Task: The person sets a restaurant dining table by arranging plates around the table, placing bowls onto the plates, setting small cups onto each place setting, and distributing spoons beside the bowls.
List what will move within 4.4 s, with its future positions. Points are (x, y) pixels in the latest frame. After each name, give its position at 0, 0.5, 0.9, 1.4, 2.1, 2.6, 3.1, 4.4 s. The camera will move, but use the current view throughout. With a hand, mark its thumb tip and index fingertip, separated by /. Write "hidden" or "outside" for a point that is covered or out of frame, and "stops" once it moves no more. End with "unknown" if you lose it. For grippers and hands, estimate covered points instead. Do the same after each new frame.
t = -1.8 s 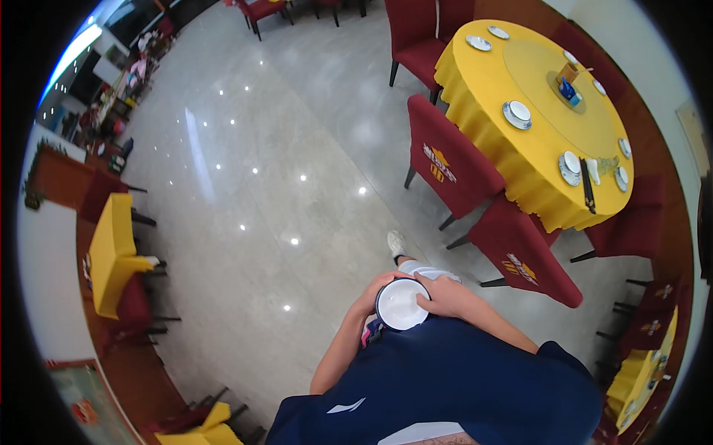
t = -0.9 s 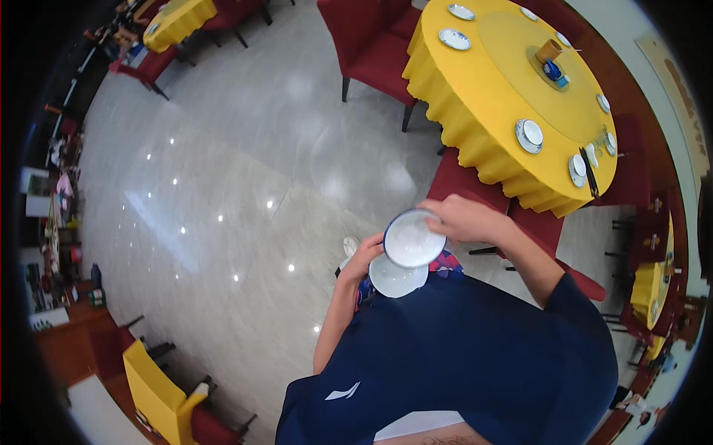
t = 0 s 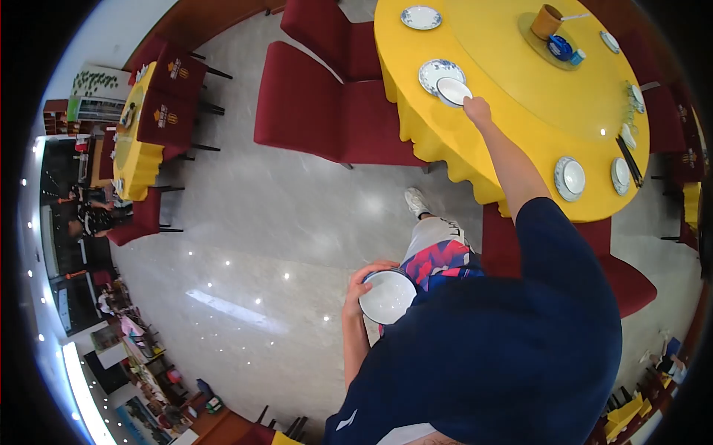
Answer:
white bowl with blue rim: (453, 91) (453, 81) stops
white bowl with blue rim: (388, 297) (338, 222) (272, 189) (205, 190) (199, 90) (299, 2) outside (424, 19)
white bowl with blue rim: hidden hidden hidden hidden hidden (217, 38) outside outside
left hand: (369, 285)/(389, 269) (319, 214)/(343, 205) (262, 177)/(289, 171) (196, 181)/(213, 172) (200, 79)/(215, 85) (220, 33)/(232, 36) outside outside
right hand: (466, 95)/(471, 104) (460, 83)/(466, 93) (417, 84)/(425, 99) (205, 177)/(220, 173) (205, 80)/(215, 87) (292, 4)/(286, 14) outside (397, 0)/(389, 9)

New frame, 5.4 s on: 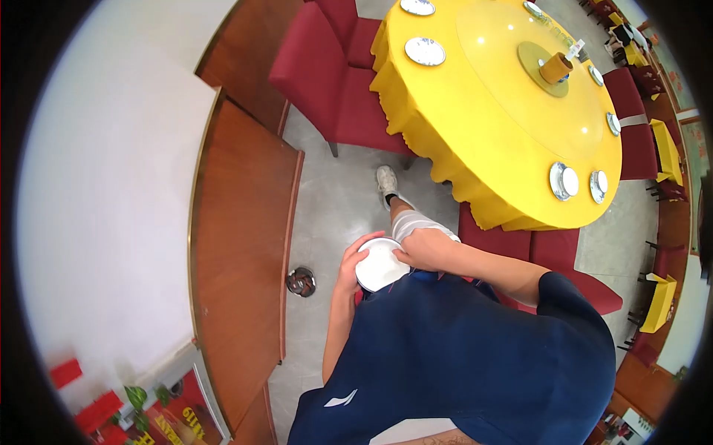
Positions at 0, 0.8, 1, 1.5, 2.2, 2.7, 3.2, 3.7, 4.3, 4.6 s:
white bowl with blue rim: (382, 265) (430, 50) stops
white bowl with blue rim: hidden (348, 107) (349, 89) (400, 4) outside stops
left hand: (369, 251)/(384, 235) (333, 87)/(340, 89) (336, 72)/(344, 74) outside outside outside (374, 57)/(375, 53) (415, 218)/(423, 218) (463, 351)/(461, 354) (504, 362)/(504, 363)
right hand: (399, 251)/(417, 251) (437, 56)/(433, 68) (436, 60)/(434, 75) (457, 106)/(445, 121) (364, 189)/(346, 192) (355, 220)/(336, 220) (351, 273)/(335, 269) (391, 313)/(387, 306) (435, 375)/(433, 368) (464, 400)/(462, 394)

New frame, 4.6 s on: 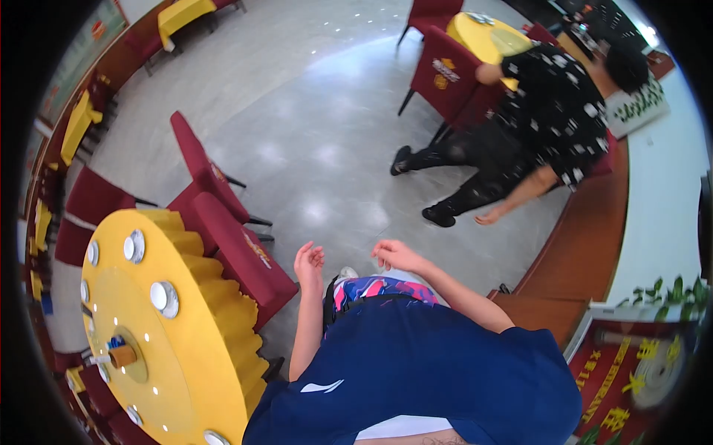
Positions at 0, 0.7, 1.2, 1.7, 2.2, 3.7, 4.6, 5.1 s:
left hand: (308, 251)/(310, 243) (256, 161)/(255, 158) (234, 128)/(232, 128) (195, 100)/(194, 100) (156, 99)/(160, 96) (93, 131)/(95, 129) (65, 180)/(67, 177) (53, 219)/(54, 216)
right hand: (377, 251)/(374, 256) (322, 120)/(320, 126) (294, 67)/(294, 71) (225, 71)/(224, 75) (183, 67)/(188, 66) (97, 115)/(99, 114) (66, 161)/(67, 160) (49, 205)/(51, 203)

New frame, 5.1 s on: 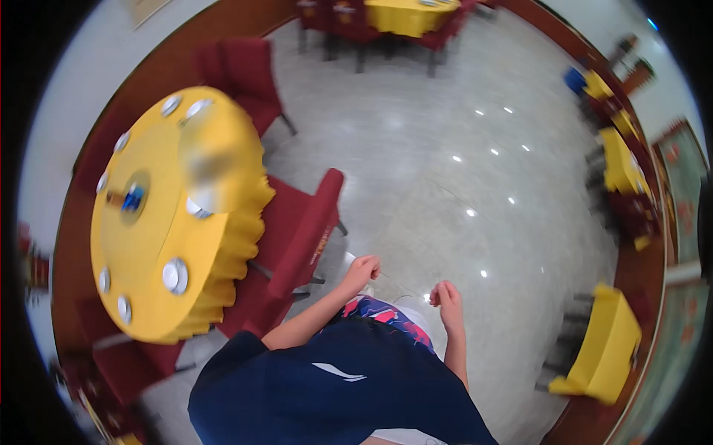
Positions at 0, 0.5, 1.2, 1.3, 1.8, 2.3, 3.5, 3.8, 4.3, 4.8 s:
small clear glass cup: hidden (196, 148) (196, 148) (196, 148) (196, 148) (196, 148) (188, 178) (193, 194) stops
small clear glass cup: hidden (187, 139) (187, 139) (187, 139) (187, 139) (187, 139) (187, 139) (186, 138) (180, 116) (169, 99)
small clear glass cup: hidden (193, 125) (193, 125) (193, 125) (193, 125) (192, 126) (191, 113) stops
left hand: (377, 258)/(373, 271) (368, 164)/(372, 174) (313, 121)/(321, 124) (305, 116)/(311, 118) (261, 140)/(262, 142) (231, 142)/(231, 148) (186, 169)/(180, 178) (190, 186)/(185, 195) (193, 189)/(186, 202) (196, 147)/(186, 157)
right hand: (441, 283)/(434, 293) (420, 157)/(421, 167) (353, 77)/(357, 83) (334, 71)/(339, 76) (242, 83)/(241, 82) (193, 121)/(185, 123) (189, 113)/(178, 117) (187, 133)/(178, 140) (181, 115)/(174, 117) (169, 101)/(164, 100)

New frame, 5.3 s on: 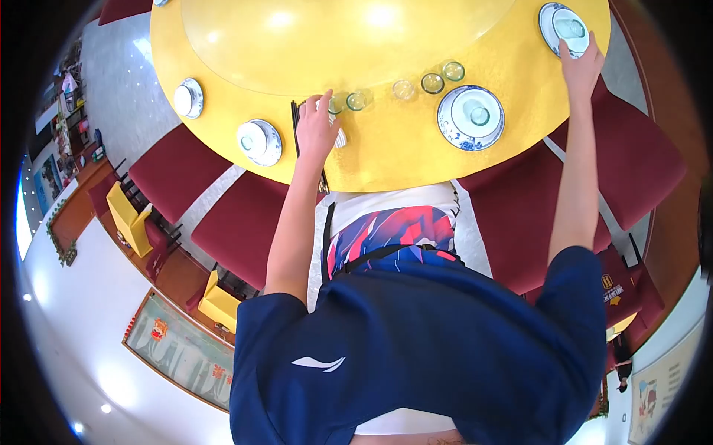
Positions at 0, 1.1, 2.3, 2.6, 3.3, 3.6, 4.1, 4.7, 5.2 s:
small clear glass cup: (335, 105) (177, 104) (179, 98) stops
small clear glass cup: (358, 100) (348, 115) (361, 212) (368, 197) (298, 240) (300, 227) (319, 212) (339, 197) (361, 186)
small clear glass cup: (403, 89) (403, 89) (403, 89) (403, 89) (346, 223) (317, 255) (328, 234) (360, 176) (388, 167)
left hand: (337, 120)/(330, 91) (178, 104)/(169, 106) (375, 201)/(392, 180) (375, 193)/(380, 188) (302, 240)/(313, 231) (301, 231)/(312, 220) (325, 211)/(337, 205) (344, 196)/(359, 176) (369, 178)/(371, 168)
right hand: (559, 39)/(589, 32) (356, 126)/(352, 104) (368, 230)/(359, 206) (418, 130)/(407, 102) (343, 239)/(342, 217) (312, 269)/(310, 252) (332, 249)/(324, 228) (370, 197)/(356, 176) (396, 185)/(379, 172)

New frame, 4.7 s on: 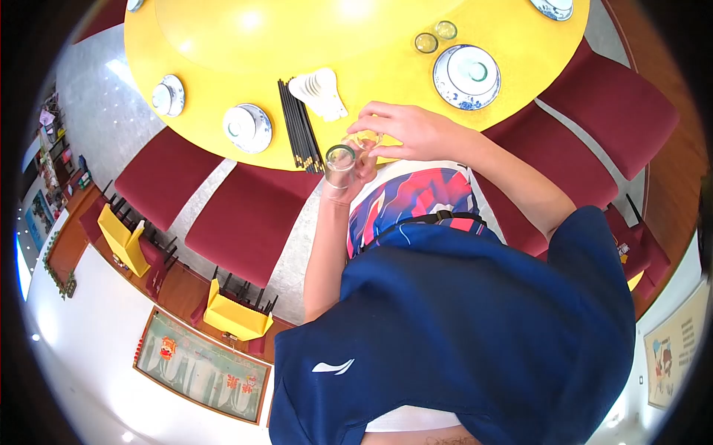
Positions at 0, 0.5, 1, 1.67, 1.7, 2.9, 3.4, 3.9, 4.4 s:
small clear glass cup: (340, 165) (362, 150) (349, 166) (335, 145) (334, 145) (352, 148) (306, 194) (288, 239) (292, 255)
small clear glass cup: (361, 138) (391, 126) (380, 146) (363, 127) (362, 125) (372, 125) (321, 171) (291, 219) (286, 237)
small clear glass cup: (426, 43) (426, 43) (426, 43) (421, 42) (419, 43) (392, 144) (356, 178) (323, 235) (316, 244)
small clear glass cup: (444, 30) (444, 30) (444, 30) hidden hidden (440, 35) (365, 158) (308, 213) (307, 230)
left hand: (346, 162)/(359, 141) (370, 139)/(371, 131) (358, 150)/(367, 137) (344, 139)/(361, 119) (341, 140)/(358, 119) (361, 140)/(369, 122) (307, 190)/(320, 160) (287, 241)/(303, 206) (287, 253)/(291, 227)
right hand: (376, 156)/(358, 134) (402, 141)/(383, 127) (393, 160)/(371, 142) (429, 54)/(414, 45) (428, 57)/(414, 47) (446, 39)/(437, 21) (365, 181)/(362, 148) (307, 234)/(299, 208) (310, 239)/(305, 218)

